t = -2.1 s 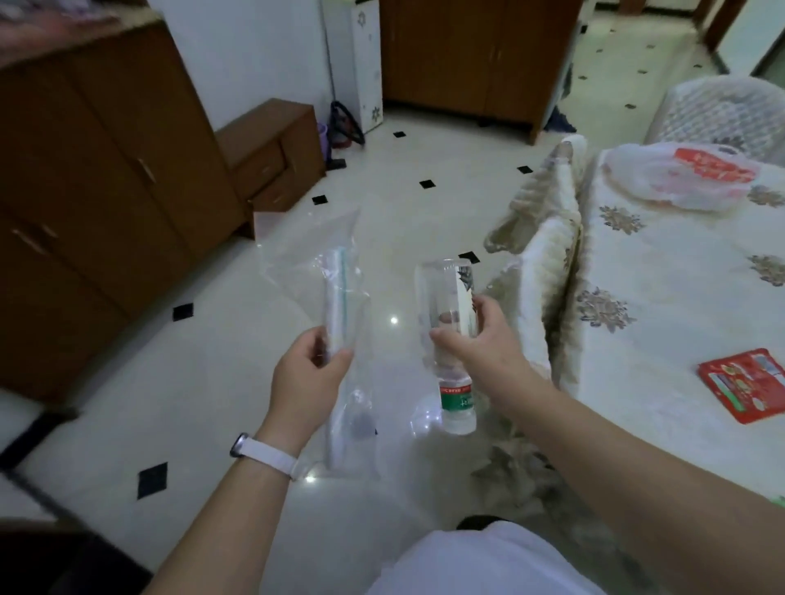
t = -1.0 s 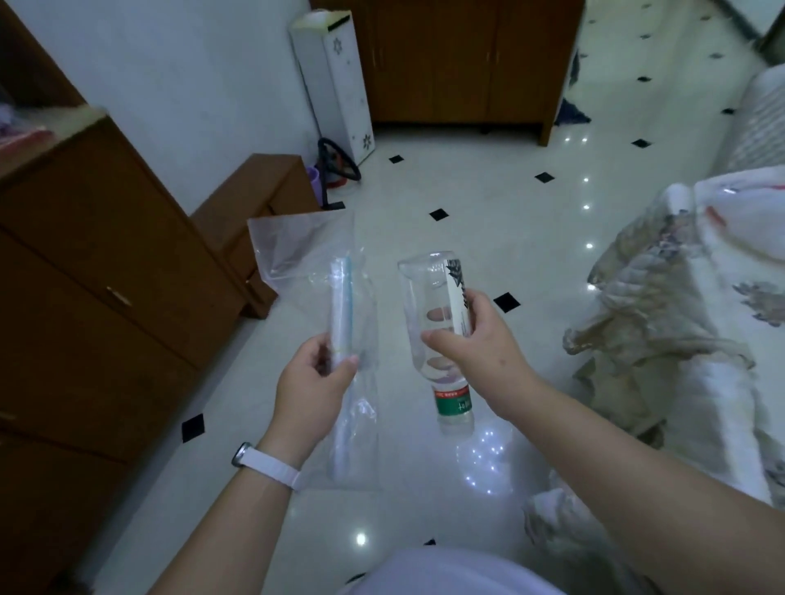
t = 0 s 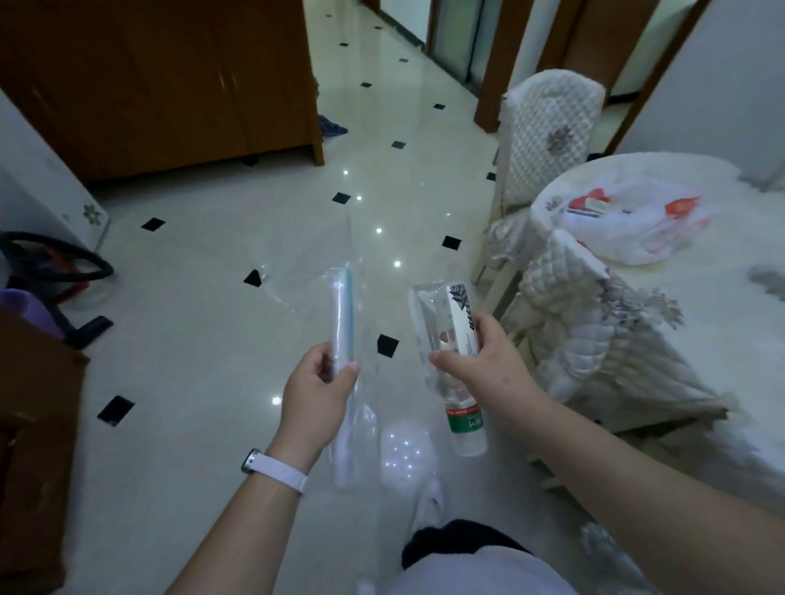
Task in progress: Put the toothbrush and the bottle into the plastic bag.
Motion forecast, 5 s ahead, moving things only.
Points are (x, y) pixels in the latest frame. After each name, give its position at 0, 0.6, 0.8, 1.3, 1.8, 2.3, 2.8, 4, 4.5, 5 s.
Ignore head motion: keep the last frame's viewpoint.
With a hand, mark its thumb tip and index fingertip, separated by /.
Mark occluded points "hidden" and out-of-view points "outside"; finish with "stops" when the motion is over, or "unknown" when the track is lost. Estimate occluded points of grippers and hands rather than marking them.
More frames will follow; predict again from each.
toothbrush in clear wrapper: (342, 368) (416, 186) (446, 170) (469, 135) (529, 164) (591, 192) (617, 210) (614, 215) (616, 211) (620, 212)
clear bottle with green neck label: (450, 358) (499, 193) (516, 175) (517, 139) (563, 170) (621, 196) (631, 224) (625, 234) stops
white and red plastic bag: (632, 221) (632, 221) (632, 221) (632, 221) (632, 221) (632, 221) (632, 221) (610, 237) (627, 210) (623, 215)
left hand: (354, 365)/(351, 356) (427, 178)/(425, 179) (455, 160)/(453, 158) (470, 122)/(473, 119) (541, 142)/(539, 145) (610, 175)/(607, 177) (638, 196)/(633, 188) (622, 188)/(642, 197) (616, 187)/(635, 194) (601, 192)/(621, 201)
right hand: (431, 353)/(452, 317) (487, 180)/(506, 172) (508, 162)/(530, 155) (510, 130)/(535, 130) (567, 158)/(590, 167) (625, 181)/(654, 199) (641, 205)/(659, 238) (609, 245)/(605, 253) (640, 225)/(638, 223) (613, 216)/(602, 225)

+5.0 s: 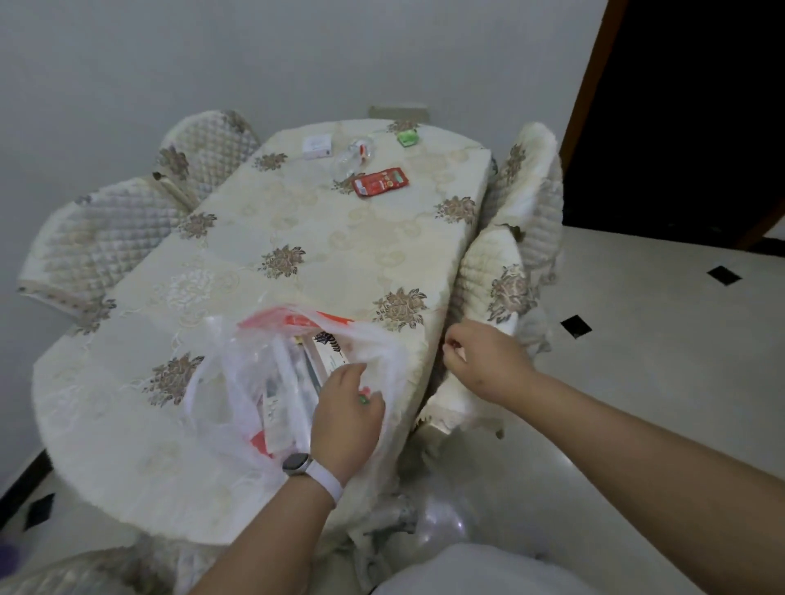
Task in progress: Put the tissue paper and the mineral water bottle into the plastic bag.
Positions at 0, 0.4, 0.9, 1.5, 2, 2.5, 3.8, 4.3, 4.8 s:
left hand: (376, 390)/(365, 365) (584, 341)/(570, 307) (703, 268)/(695, 251) (708, 161)/(706, 154) (731, 108)/(717, 107) (664, 68)/(650, 66) (487, 39)/(473, 43) (428, 80)/(415, 90) (406, 124)/(389, 136)
right hand: (445, 342)/(452, 351) (631, 322)/(629, 327) (742, 278)/(742, 275) (750, 162)/(753, 159) (769, 102)/(759, 106) (686, 60)/(676, 59) (494, 31)/(482, 36) (435, 52)/(424, 59) (392, 85)/(378, 94)

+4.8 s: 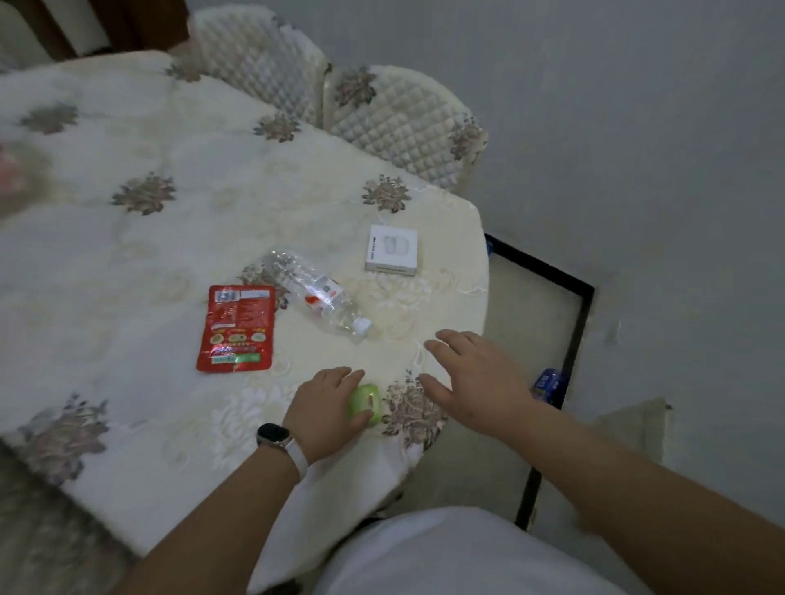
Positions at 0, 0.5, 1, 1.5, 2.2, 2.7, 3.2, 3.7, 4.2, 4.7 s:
green tissue pack: (364, 404) (352, 396) (313, 397) (288, 418) outside outside hidden hidden hidden outside
mineral water bottle with red label: (315, 292) (315, 292) (315, 296) (325, 318) outside outside outside outside outside outside
left hand: (370, 411)/(361, 370) (357, 409)/(333, 376) (320, 394)/(315, 397) (292, 418)/(286, 418) outside unknown
right hand: (422, 373)/(430, 345) (348, 312)/(352, 290) (292, 297)/(303, 254) (302, 322)/(294, 287) outside outside unknown

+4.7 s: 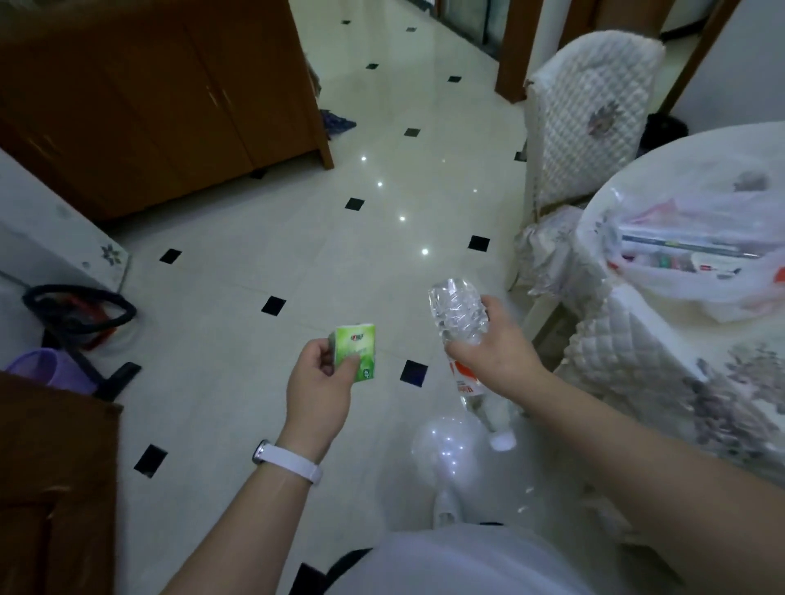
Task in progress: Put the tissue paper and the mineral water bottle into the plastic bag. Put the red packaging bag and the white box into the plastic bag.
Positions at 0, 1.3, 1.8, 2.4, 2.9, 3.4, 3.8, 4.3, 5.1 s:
green tissue pack: (355, 352) (466, 160) (625, 164) (719, 214) (705, 245) (719, 225) (714, 224) (714, 224) hidden
mineral water bottle with red label: (471, 359) (524, 223) (658, 243) (678, 269) (688, 258) (689, 256) (720, 256) (720, 256) hidden
left hand: (353, 355)/(347, 347) (466, 148)/(466, 141) (626, 148)/(635, 141) (727, 189)/(736, 186) (717, 219)/(710, 218) (709, 198)/(726, 203) (692, 196)/(716, 209) (596, 273)/(634, 290) outside
right hand: (450, 343)/(465, 309) (517, 171)/(554, 172) (682, 188)/(722, 197) (723, 209)/(768, 245) (731, 198)/(778, 232) (727, 204)/(759, 236) (696, 201)/(704, 239) (564, 287)/(580, 337) outside

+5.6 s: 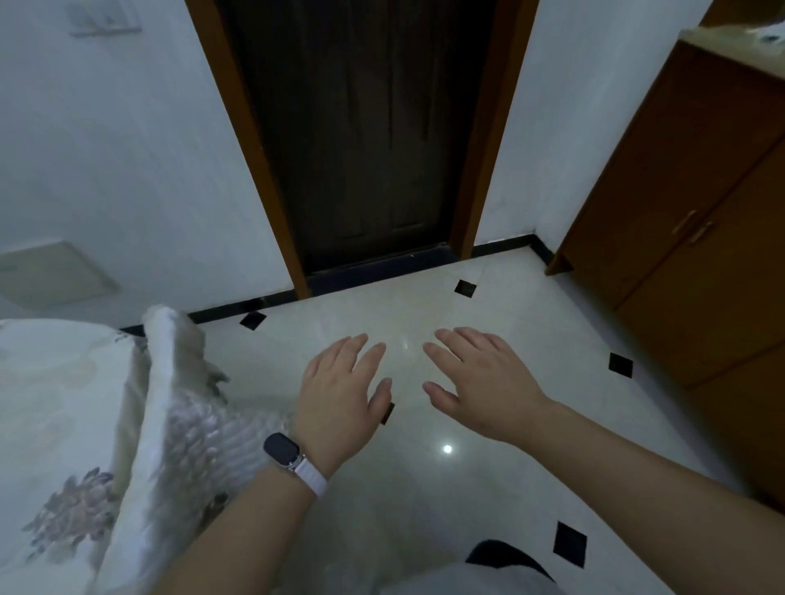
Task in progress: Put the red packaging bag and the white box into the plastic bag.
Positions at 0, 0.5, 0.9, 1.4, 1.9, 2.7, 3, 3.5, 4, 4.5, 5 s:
left hand: (382, 380)/(373, 348) (410, 240)/(399, 227) (339, 211)/(325, 206) (198, 189)/(185, 184) (82, 219)/(62, 221) outside outside outside outside outside outside
right hand: (430, 384)/(435, 353) (439, 234)/(434, 227) (364, 191)/(355, 187) (219, 170)/(216, 165) (99, 191)/(89, 191) outside outside outside outside outside outside

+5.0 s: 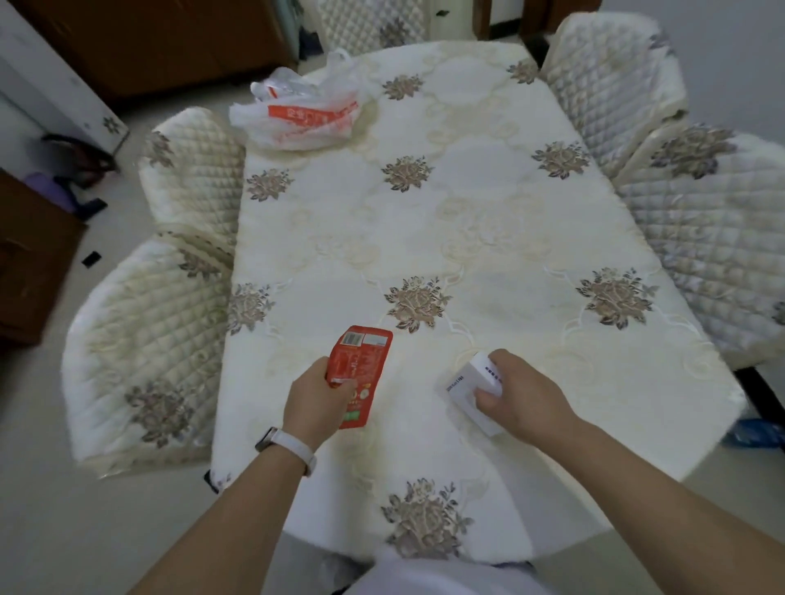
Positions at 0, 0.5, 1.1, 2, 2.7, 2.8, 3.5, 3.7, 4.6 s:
red packaging bag: (355, 374) (73, 480) outside outside outside outside (40, 93) (84, 81) (207, 46)
small white box: (477, 393) (181, 469) outside outside outside outside (67, 94) (102, 85) (196, 74)
left hand: (353, 379)/(350, 370) (52, 489)/(41, 474) outside outside outside outside (26, 84)/(28, 78) (71, 71)/(73, 65) (198, 32)/(203, 30)
right hand: (477, 391)/(492, 378) (174, 469)/(192, 445) outside outside outside outside (62, 89)/(71, 82) (97, 79)/(106, 73) (189, 59)/(194, 60)

